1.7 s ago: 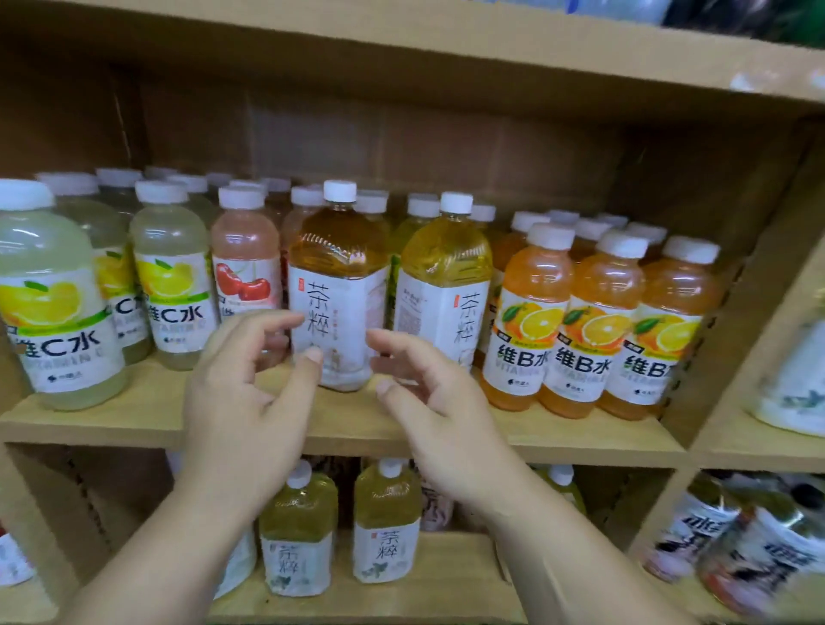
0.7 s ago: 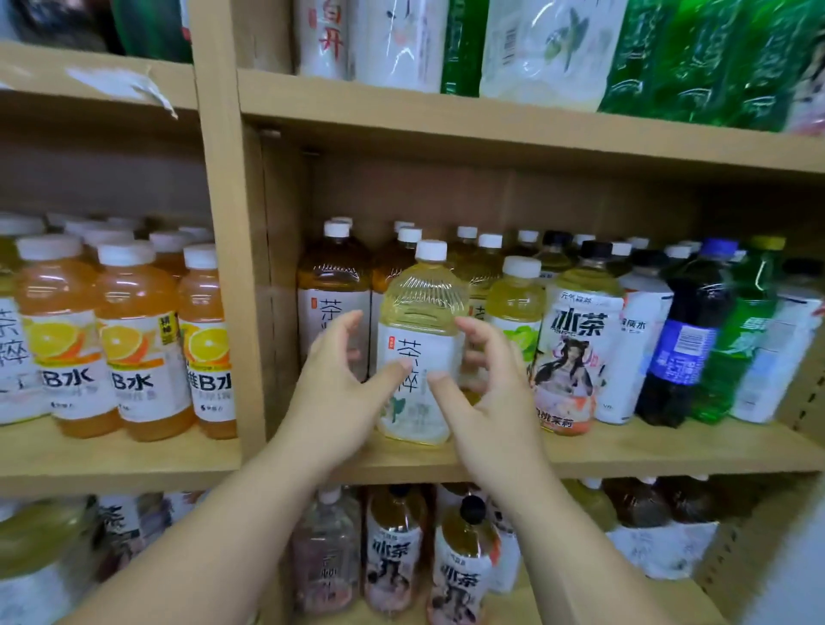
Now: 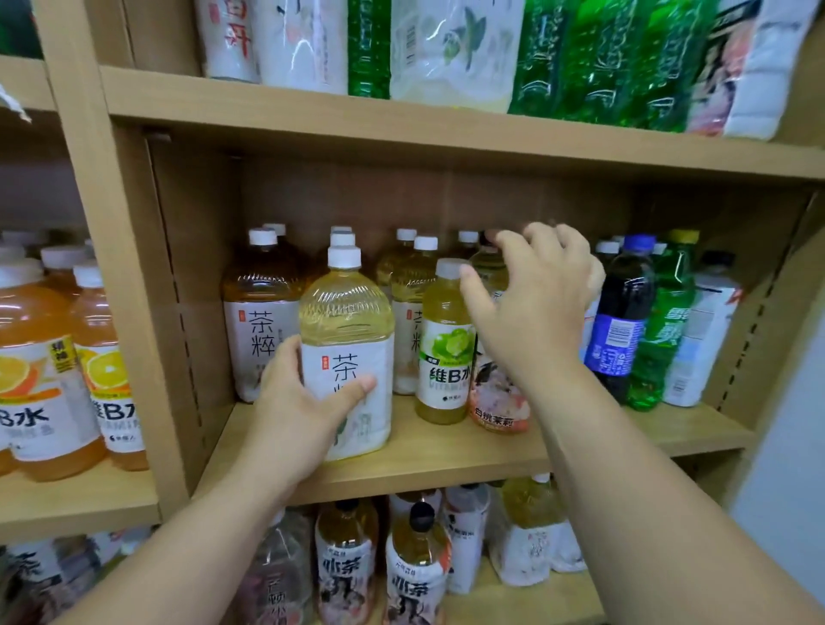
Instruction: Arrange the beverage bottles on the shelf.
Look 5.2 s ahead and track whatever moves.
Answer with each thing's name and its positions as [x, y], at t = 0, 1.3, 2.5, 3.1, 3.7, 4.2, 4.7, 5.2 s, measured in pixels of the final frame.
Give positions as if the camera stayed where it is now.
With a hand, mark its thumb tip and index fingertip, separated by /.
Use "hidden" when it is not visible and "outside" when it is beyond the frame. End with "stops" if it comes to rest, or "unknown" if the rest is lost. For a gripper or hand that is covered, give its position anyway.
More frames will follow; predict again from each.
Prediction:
large pale tea bottle with leaf label: [346, 354] [430, 339] [368, 355] stops
lime vitamin B water bottle: [446, 343] [529, 432] outside outside outside outside outside outside
black-capped iced tea bottle: [496, 367] [498, 351] stops
left hand: [373, 375]/[334, 341] [447, 359]/[408, 347] outside outside outside outside outside outside
right hand: [469, 265]/[492, 245] [541, 342]/[545, 318] outside outside outside outside outside outside

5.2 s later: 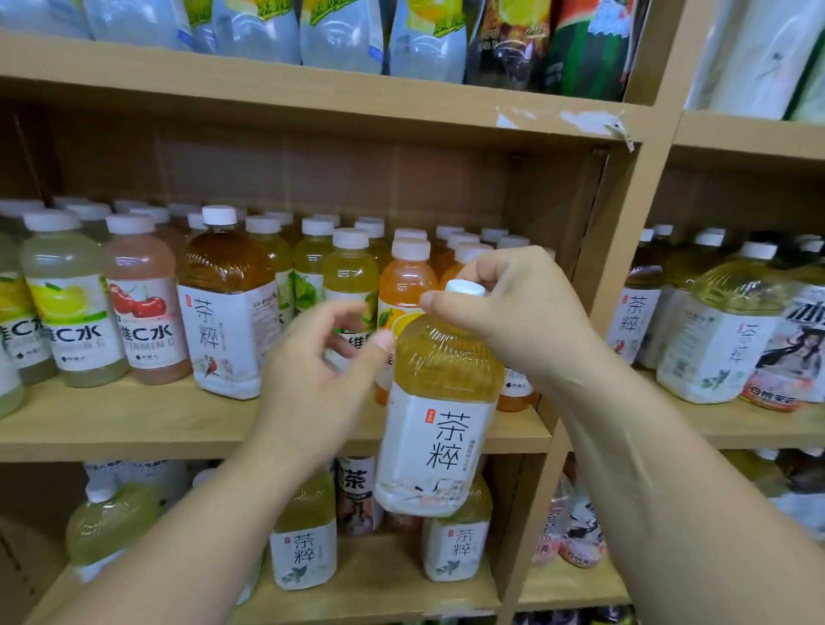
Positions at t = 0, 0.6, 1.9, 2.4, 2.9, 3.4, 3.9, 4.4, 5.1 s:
large golden tea bottle with floral label: [438, 402] [649, 455] [657, 332] [662, 323] stops
black-capped iced tea bottle: [793, 341] [793, 341] [809, 333] outside outside [658, 619] [431, 579] [397, 534] [403, 509]
large pale tea bottle with leaf label: [456, 531] [456, 531] [456, 531] [456, 531] [456, 531] [456, 531] [456, 531] [456, 531] [456, 511]
left hand: [385, 336]/[368, 301] [726, 463]/[672, 365] [714, 326]/[661, 285] outside/[788, 317] outside outside/[648, 536] [449, 614]/[430, 515] [398, 540]/[387, 502] [410, 512]/[379, 451]
right hand: [420, 293]/[452, 314] [651, 323]/[681, 341] outside outside outside [704, 572]/[697, 549] [428, 539]/[442, 536] [392, 490]/[426, 511] [462, 486]/[476, 470]

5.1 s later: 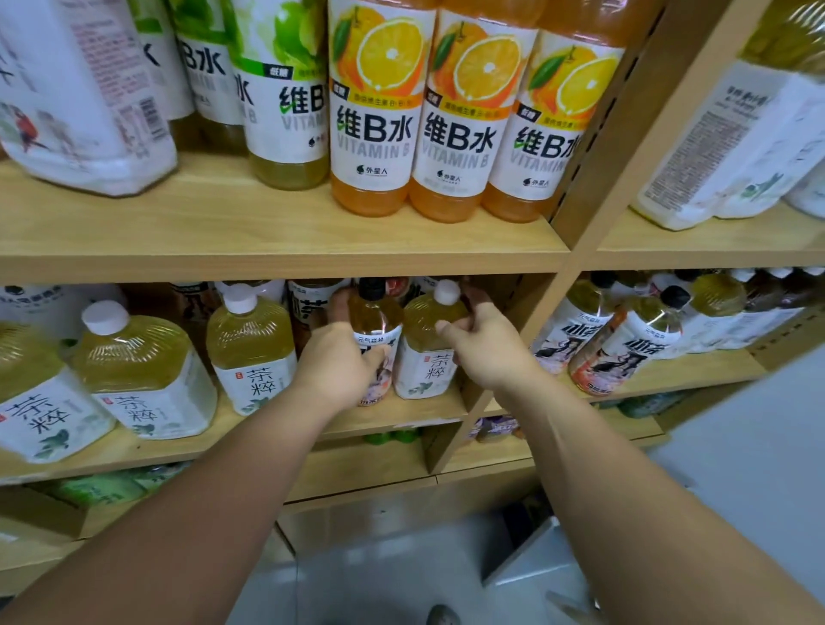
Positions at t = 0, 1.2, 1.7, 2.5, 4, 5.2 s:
large pale tea bottle with leaf label: [429, 341] [474, 378] [685, 356] [728, 135] [715, 109] [715, 109]
black-capped iced tea bottle: [629, 343] [629, 343] [629, 343] [629, 343] [653, 345] [560, 432]
left hand: [380, 344]/[340, 282] [494, 423]/[451, 319] [726, 401]/[666, 310] outside/[784, 75] [665, 358]/[623, 304] [540, 437]/[516, 361]
right hand: [440, 316]/[455, 299] [485, 318]/[501, 315] [768, 284]/[766, 273] [752, 202]/[750, 138] [663, 306]/[658, 296] [535, 380]/[531, 367]

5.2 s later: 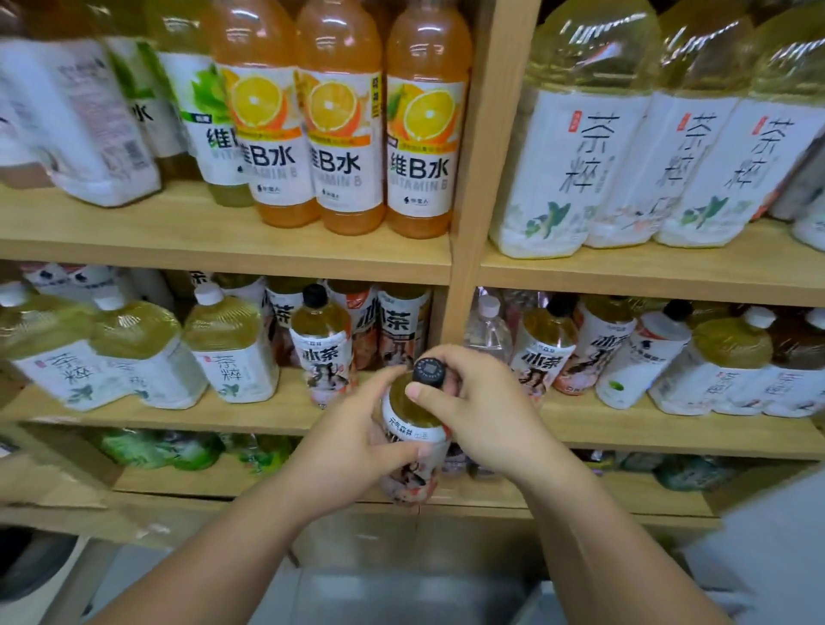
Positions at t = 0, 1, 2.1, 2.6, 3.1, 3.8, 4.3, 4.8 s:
black-capped iced tea bottle: [415, 436] [384, 345] [384, 338] stops
large pale tea bottle with leaf label: [231, 345] [231, 345] [235, 343] [216, 363] [224, 395] [478, 355] outside outside
left hand: [424, 448]/[414, 369] [376, 359]/[380, 343] [200, 344]/[197, 329] [215, 386]/[185, 318] [210, 406]/[207, 340] [514, 346]/[470, 260] outside outside
right hand: [410, 384]/[413, 373] [393, 315]/[398, 326] [201, 305]/[230, 293] [184, 353]/[194, 329] [191, 336]/[201, 324] [521, 247]/[532, 209] outside outside

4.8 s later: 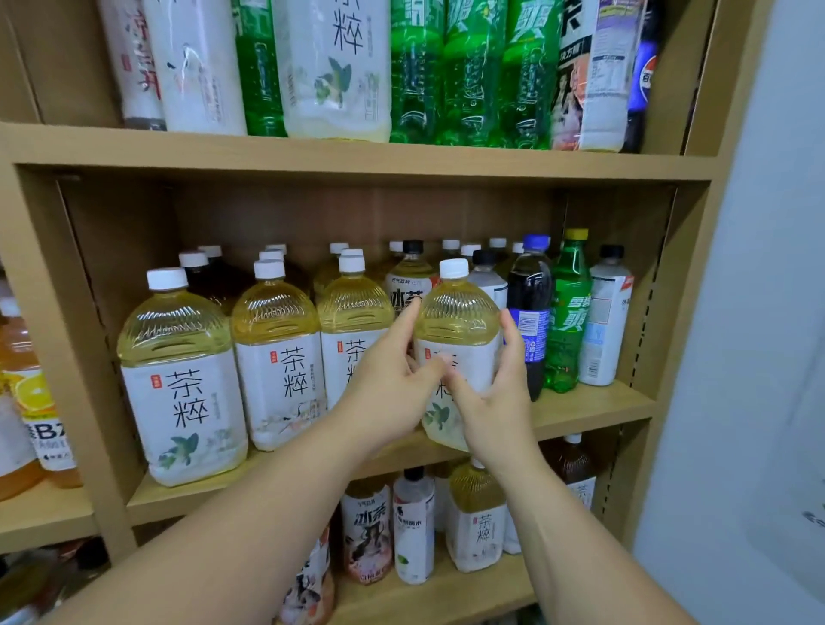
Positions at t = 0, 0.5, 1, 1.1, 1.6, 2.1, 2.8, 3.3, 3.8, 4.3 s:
large pale tea bottle with leaf label: [456, 354] [431, 341] [435, 341] [433, 340] [434, 340] [434, 337] [434, 337] hidden hidden hidden
white electrolyte water bottle with black cap: [487, 286] [487, 286] [487, 286] [492, 324] [515, 337] [549, 386] outside hidden hidden hidden
left hand: [446, 349]/[433, 289] [432, 357]/[442, 312] [448, 379]/[458, 293] [447, 381]/[458, 294] [443, 385]/[455, 295] [472, 373]/[460, 324] [213, 536]/[208, 457] outside outside outside
right hand: [438, 361]/[500, 307] [431, 353]/[471, 302] [483, 277]/[482, 240] [480, 267]/[485, 248] [496, 286]/[510, 288] [534, 281]/[539, 290] [133, 411]/[159, 408] outside unknown

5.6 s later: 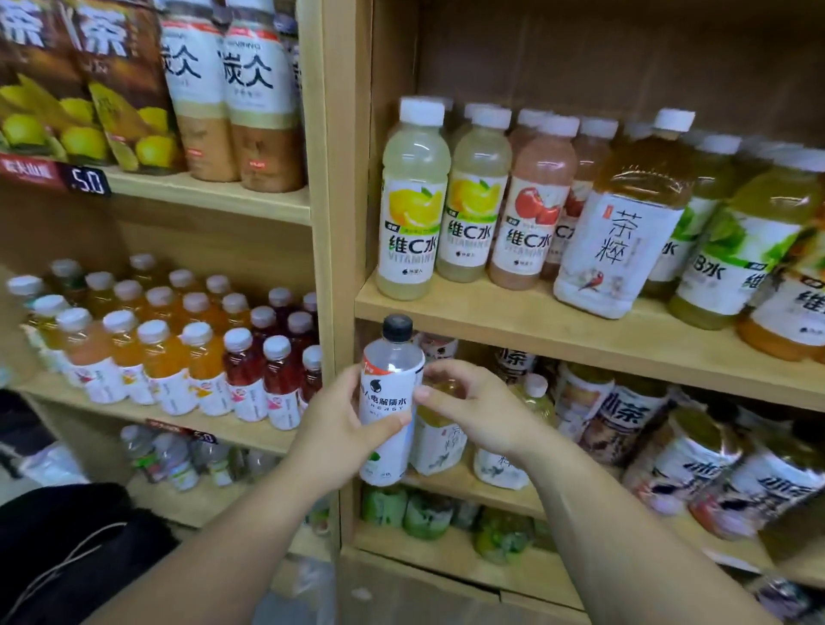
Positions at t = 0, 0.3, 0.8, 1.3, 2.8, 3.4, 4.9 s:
white electrolyte water bottle with black cap: [388, 402] [384, 410] [397, 410] [401, 375] [407, 374] [402, 373] hidden
large pale tea bottle with leaf label: [440, 428] [436, 421] [446, 410] [449, 413] [451, 413] [445, 402] hidden
left hand: [406, 415]/[390, 378] [403, 423]/[380, 394] [416, 422]/[381, 399] [416, 393]/[388, 386] [399, 400]/[396, 405] [447, 427]/[437, 397] outside
right hand: [415, 390]/[415, 377] [439, 373]/[444, 374] [456, 374]/[471, 385] [450, 381]/[474, 389] [456, 381]/[479, 385] [471, 398]/[489, 371] outside

